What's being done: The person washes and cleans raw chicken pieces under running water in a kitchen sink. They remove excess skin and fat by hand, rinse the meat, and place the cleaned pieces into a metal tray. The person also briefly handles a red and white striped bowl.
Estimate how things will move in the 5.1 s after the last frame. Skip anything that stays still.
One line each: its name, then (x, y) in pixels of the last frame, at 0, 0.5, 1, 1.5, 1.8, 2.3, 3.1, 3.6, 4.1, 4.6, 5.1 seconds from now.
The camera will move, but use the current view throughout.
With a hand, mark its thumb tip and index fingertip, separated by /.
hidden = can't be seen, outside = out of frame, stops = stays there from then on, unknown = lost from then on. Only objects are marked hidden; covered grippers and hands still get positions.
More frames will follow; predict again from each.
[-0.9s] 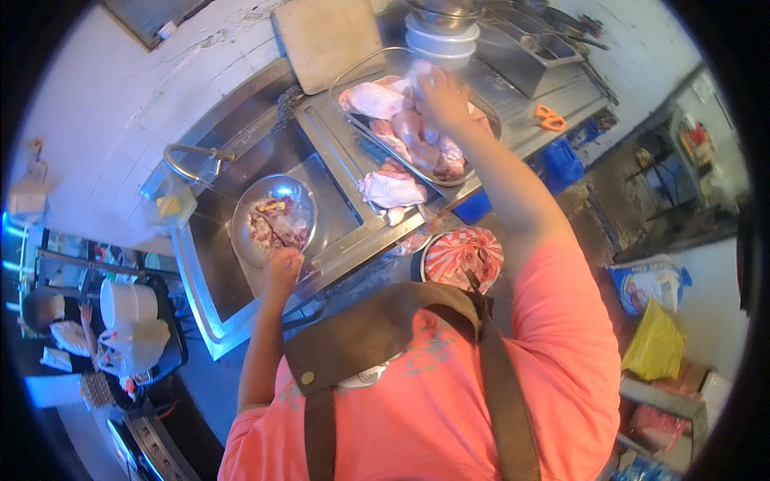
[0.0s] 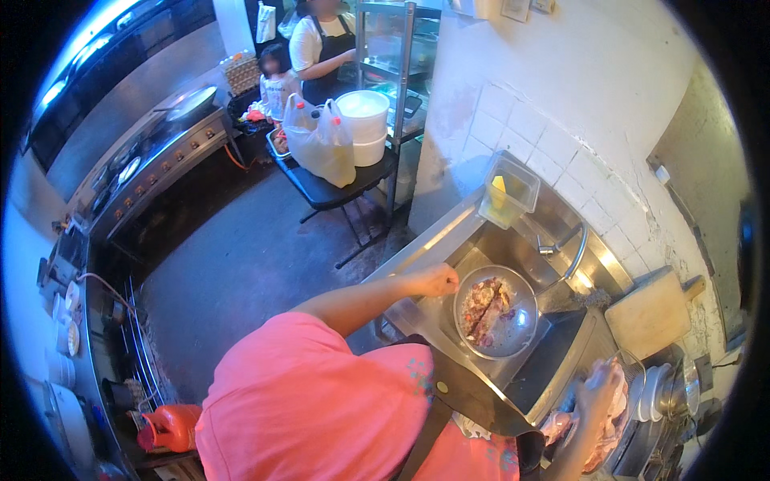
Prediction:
raw chicken piece: (611, 382) (540, 288) (549, 288) (547, 279) (550, 278) (541, 281) (546, 284) (544, 287) (547, 286) (553, 295) (543, 303)
left hand: (458, 293)/(456, 291) (518, 275)/(516, 271) (559, 280)/(558, 264) (545, 290)/(551, 275) (546, 295)/(554, 278) (543, 290)/(545, 284) (550, 287)/(544, 289) (550, 274)/(547, 279) (542, 280)/(539, 285) (526, 304)/(521, 301) (547, 287)/(553, 276)
right hand: (586, 377)/(606, 363) (560, 282)/(544, 274) (565, 286)/(550, 271) (555, 279)/(538, 264) (563, 278)/(543, 263) (558, 274)/(534, 263) (561, 276)/(544, 276) (555, 276)/(543, 275) (556, 286)/(546, 277) (556, 302)/(554, 284) (565, 308)/(549, 288)

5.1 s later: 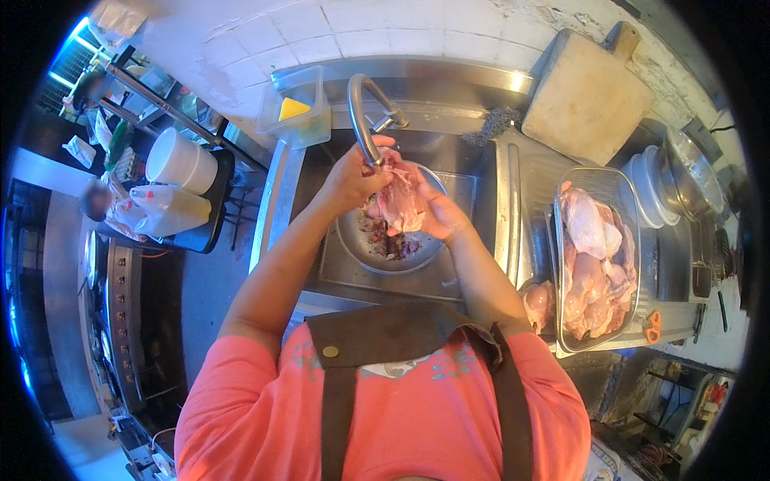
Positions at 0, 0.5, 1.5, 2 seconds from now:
raw chicken piece: (398, 195) (408, 185) (413, 188) (411, 182)
right hand: (427, 183)/(396, 170) (401, 205)/(389, 170) (419, 192)/(414, 165) (409, 192)/(419, 168)

